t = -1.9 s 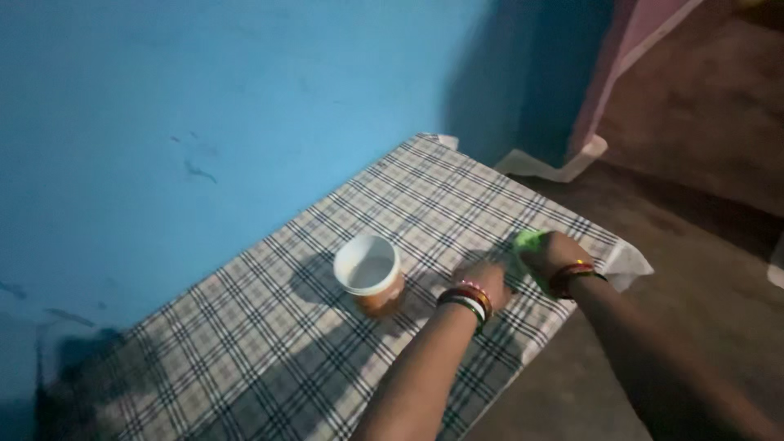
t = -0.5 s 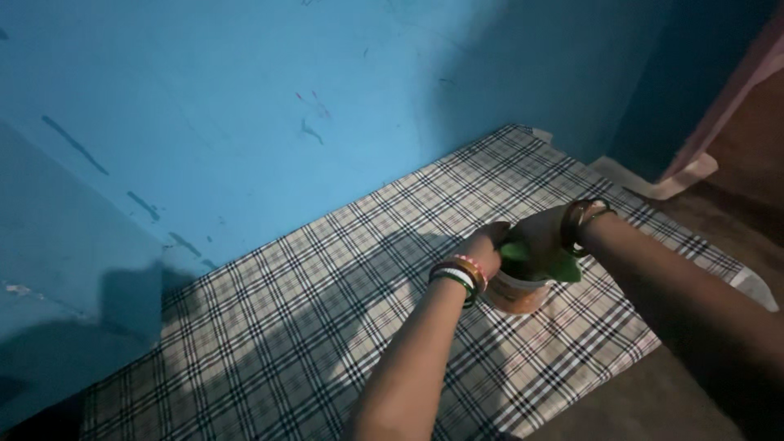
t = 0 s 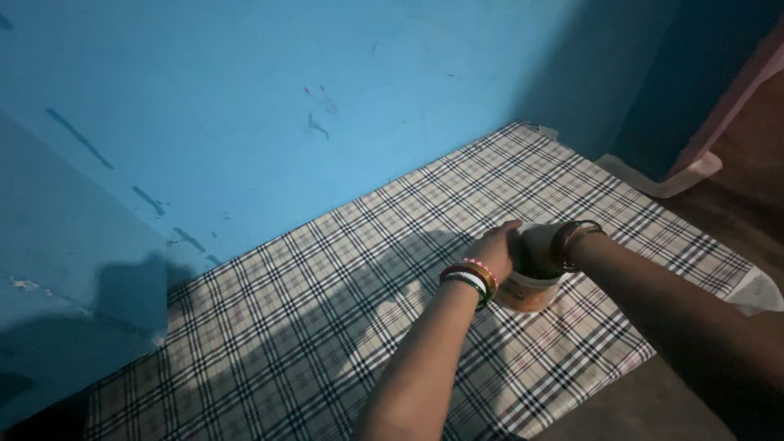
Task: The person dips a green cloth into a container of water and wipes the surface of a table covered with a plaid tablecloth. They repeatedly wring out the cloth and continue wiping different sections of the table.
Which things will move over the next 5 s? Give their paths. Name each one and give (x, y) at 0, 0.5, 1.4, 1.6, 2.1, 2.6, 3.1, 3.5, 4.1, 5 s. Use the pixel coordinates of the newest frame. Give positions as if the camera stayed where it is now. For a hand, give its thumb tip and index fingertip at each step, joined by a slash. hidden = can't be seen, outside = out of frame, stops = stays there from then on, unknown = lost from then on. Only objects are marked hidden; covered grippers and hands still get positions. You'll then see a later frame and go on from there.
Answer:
green cloth: (527, 260) (542, 267) (546, 255) (547, 253) (548, 245) (548, 238) (553, 223) (541, 250) hidden hidden
orange and white plastic container: (528, 284) (533, 286) (539, 273) (540, 278) (539, 275) (544, 283) stops
left hand: (509, 250)/(519, 225) (511, 250)/(522, 230) (513, 249)/(537, 224) (512, 249)/(536, 225) (519, 244)/(539, 222) (541, 259)/(534, 193) (548, 253)/(540, 220) (548, 253)/(544, 232) (541, 264)/(536, 252) (542, 272)/(535, 256)
right hand: (539, 275)/(530, 258) (540, 271)/(539, 260) (526, 257)/(532, 258) (551, 257)/(550, 245) (527, 255)/(541, 256) (554, 241)/(553, 225) (556, 239)/(561, 207) (545, 266)/(520, 209) (544, 245)/(548, 229) (544, 245)/(546, 241)

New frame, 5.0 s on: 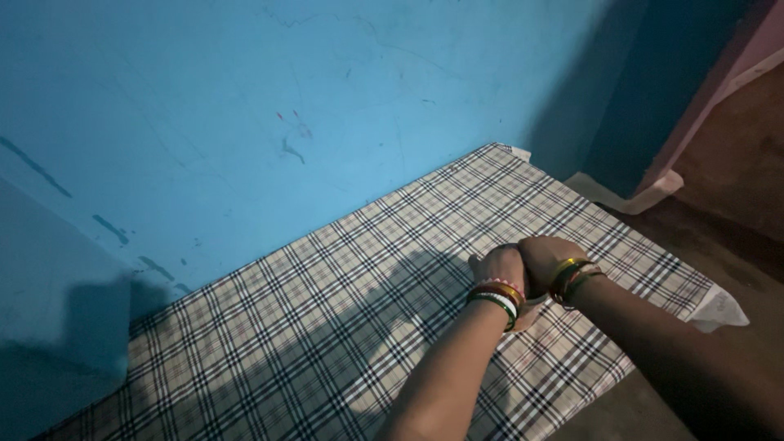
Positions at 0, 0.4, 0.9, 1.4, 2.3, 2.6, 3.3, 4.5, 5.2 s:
green cloth: hidden hidden (525, 223) (517, 258) hidden hidden (516, 238) hidden hidden
left hand: (523, 292)/(515, 276) (505, 269)/(503, 254) (518, 247)/(512, 229) (533, 268)/(526, 243) (517, 280)/(510, 263) (520, 287)/(515, 261) (526, 251)/(510, 231) (506, 260)/(498, 247) (512, 270)/(503, 247)
right hand: (523, 270)/(525, 265) (515, 281)/(516, 252) (526, 274)/(503, 205) (531, 255)/(512, 218) (529, 263)/(528, 254) (533, 272)/(536, 257) (526, 248)/(519, 216) (512, 272)/(511, 241) (514, 266)/(517, 251)

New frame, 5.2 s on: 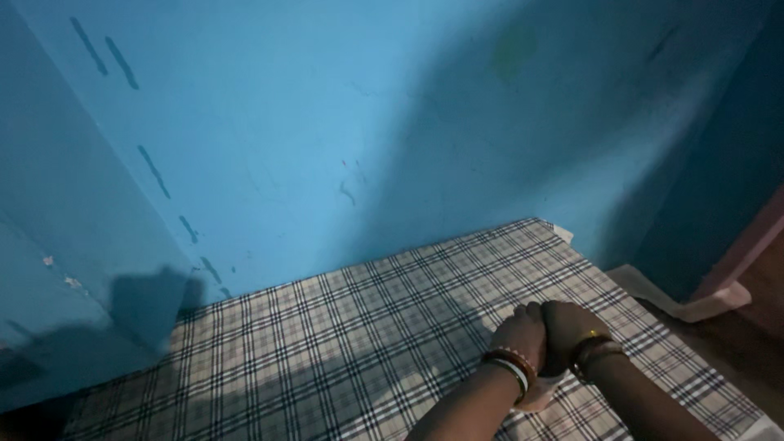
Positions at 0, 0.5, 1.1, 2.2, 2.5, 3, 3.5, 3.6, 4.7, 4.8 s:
green cloth: hidden (555, 295) (548, 326) hidden hidden hidden (549, 308) (547, 328) (544, 300) (564, 297)
orange and white plastic container: (539, 388) (539, 388) (539, 388) (539, 388) (539, 388) (539, 388) (539, 388) (539, 388) (536, 369) (552, 371)
left hand: (535, 341)/(529, 315) (559, 320)/(551, 299) (537, 339)/(527, 319) (532, 348)/(529, 323) (531, 346)/(527, 322) (530, 342)/(542, 312) (543, 313)/(546, 317) (544, 311)/(551, 323) (550, 307)/(526, 294) (562, 300)/(551, 292)
right hand: (537, 336)/(543, 323) (579, 309)/(580, 247) (542, 340)/(537, 314) (541, 355)/(543, 338) (539, 361)/(542, 340) (543, 358)/(540, 324) (552, 334)/(538, 284) (552, 337)/(539, 283) (562, 347)/(572, 338) (580, 347)/(585, 344)

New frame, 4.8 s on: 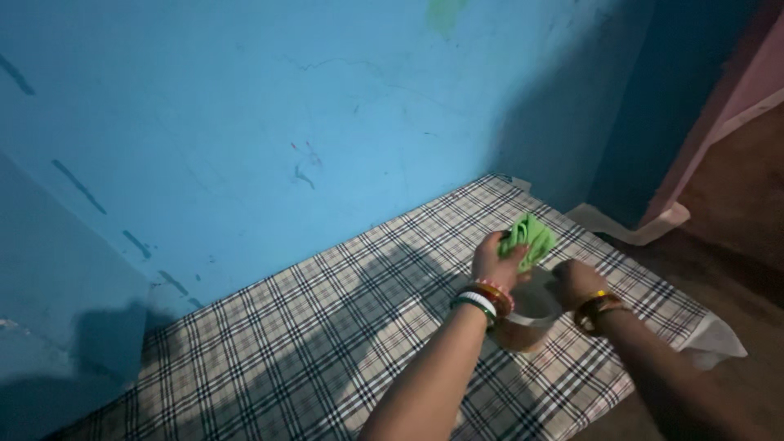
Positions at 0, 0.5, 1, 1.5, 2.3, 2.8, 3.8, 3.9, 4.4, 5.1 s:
green cloth: (528, 240) (570, 247) (509, 270) (496, 231) (490, 231) (492, 214) (484, 204) (502, 194) (434, 200) (464, 181)
orange and white plastic container: (527, 312) (602, 298) (639, 312) (639, 312) (639, 312) hidden hidden hidden hidden hidden
left hand: (527, 243)/(516, 237) (554, 239)/(548, 239) (510, 226)/(506, 228) (487, 205)/(487, 196) (468, 236)/(455, 217) (456, 243)/(456, 218) (456, 235)/(450, 209) (457, 232)/(447, 209) (460, 242)/(451, 225) (458, 232)/(449, 218)
right hand: (550, 285)/(554, 282) (640, 276)/(641, 260) (594, 242)/(586, 226) (511, 212)/(510, 211) (481, 224)/(494, 201) (482, 200)/(493, 190) (476, 191)/(473, 183) (495, 181)/(499, 168) (439, 204)/(441, 203) (457, 204)/(454, 186)

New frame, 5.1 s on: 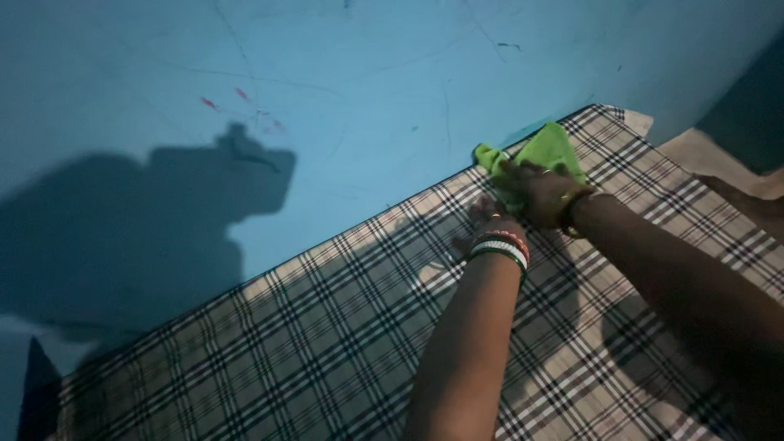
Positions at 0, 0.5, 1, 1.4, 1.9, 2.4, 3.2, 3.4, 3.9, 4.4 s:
green cloth: (537, 159) (582, 137) (612, 132) (620, 133) (527, 157) (585, 138) (601, 149) (589, 148) (599, 150) (615, 133)
left hand: (516, 243)/(502, 214) (521, 249)/(496, 200) (520, 255)/(501, 202) (524, 267)/(499, 200) (526, 279)/(502, 201) (524, 251)/(500, 198) (523, 257)/(506, 197) (529, 271)/(505, 198) (510, 263)/(500, 201) (494, 267)/(514, 207)
right hand: (520, 199)/(517, 163) (551, 166)/(574, 133) (578, 150)/(589, 136) (594, 153)/(611, 137) (525, 178)/(524, 162) (571, 165)/(592, 148) (588, 174)/(606, 146) (598, 166)/(598, 160) (579, 178)/(588, 156) (582, 167)/(584, 131)

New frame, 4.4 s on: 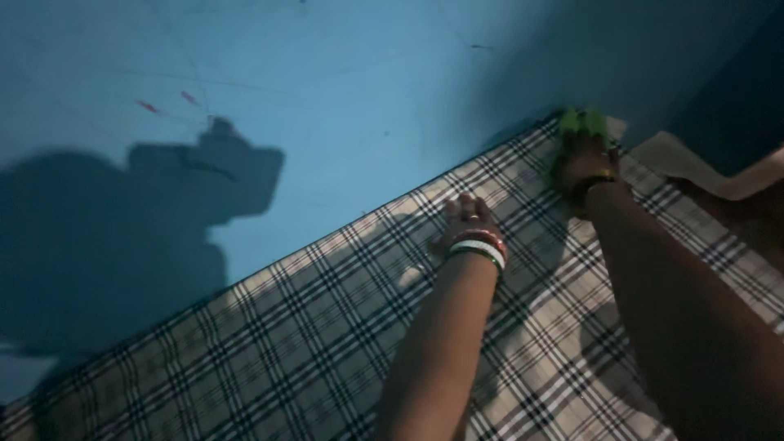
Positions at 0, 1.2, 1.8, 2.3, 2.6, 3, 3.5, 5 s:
green cloth: (579, 135) (590, 145) (614, 167) (623, 162) (599, 168) (618, 162) (581, 167) (605, 141)
left hand: (462, 273)/(482, 210) (467, 265)/(476, 206) (465, 271)/(475, 206) (510, 267)/(488, 200) (491, 271)/(489, 202) (493, 261)/(489, 202) (494, 295)/(493, 209) (513, 262)/(486, 198)
right hand: (549, 169)/(550, 132) (579, 173)/(591, 145) (584, 193)/(607, 155) (605, 181)/(632, 145) (581, 194)/(589, 162) (595, 186)/(614, 151) (565, 195)/(569, 163) (579, 163)/(607, 138)

